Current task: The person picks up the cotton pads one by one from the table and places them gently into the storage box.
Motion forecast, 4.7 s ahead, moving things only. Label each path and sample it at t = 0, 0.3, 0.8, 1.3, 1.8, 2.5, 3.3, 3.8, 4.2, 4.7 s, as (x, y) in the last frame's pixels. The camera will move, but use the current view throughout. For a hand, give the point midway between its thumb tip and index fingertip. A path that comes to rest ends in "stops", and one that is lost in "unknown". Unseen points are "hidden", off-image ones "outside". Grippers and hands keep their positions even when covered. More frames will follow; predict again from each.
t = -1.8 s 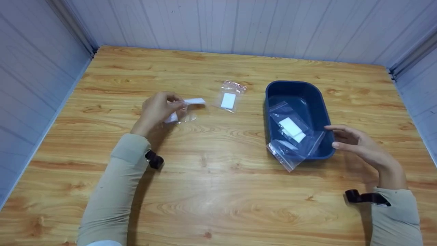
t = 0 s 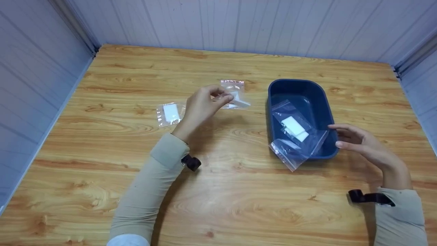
cotton pad in clear zip bag: (236, 102) (247, 101) (268, 99) (283, 103) (294, 111) (307, 123) (311, 130) (311, 132) (302, 138) (302, 138)
left hand: (229, 96) (239, 95) (255, 94) (272, 97) (283, 106) (297, 117) (305, 124) (306, 123) (305, 121) (293, 117)

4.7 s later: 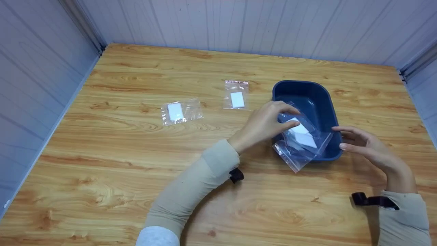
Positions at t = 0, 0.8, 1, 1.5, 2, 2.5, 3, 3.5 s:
left hand: (297, 118) (270, 114) (260, 113) (242, 109) (226, 109) (213, 110) (202, 110) (198, 111)

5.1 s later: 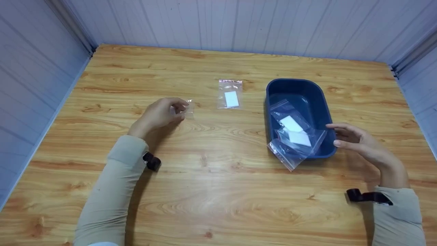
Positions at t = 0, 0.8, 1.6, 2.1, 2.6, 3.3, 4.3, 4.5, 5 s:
cotton pad in clear zip bag: (182, 111) (180, 111) (186, 111) (199, 109) (215, 107) (242, 104) (277, 108) (285, 110) (300, 116)
left hand: (184, 110) (183, 108) (191, 107) (204, 106) (220, 107) (246, 106) (282, 111) (288, 113) (301, 120)

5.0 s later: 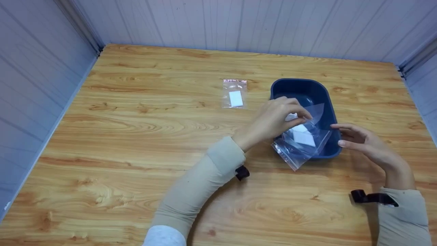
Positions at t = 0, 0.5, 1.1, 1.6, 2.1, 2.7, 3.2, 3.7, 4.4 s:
cotton pad in clear zip bag: (305, 116) (310, 122) (297, 132) stops
left hand: (306, 119) (311, 125) (309, 123) (301, 118) (286, 112) (270, 110) (256, 106) (246, 100) (237, 94)

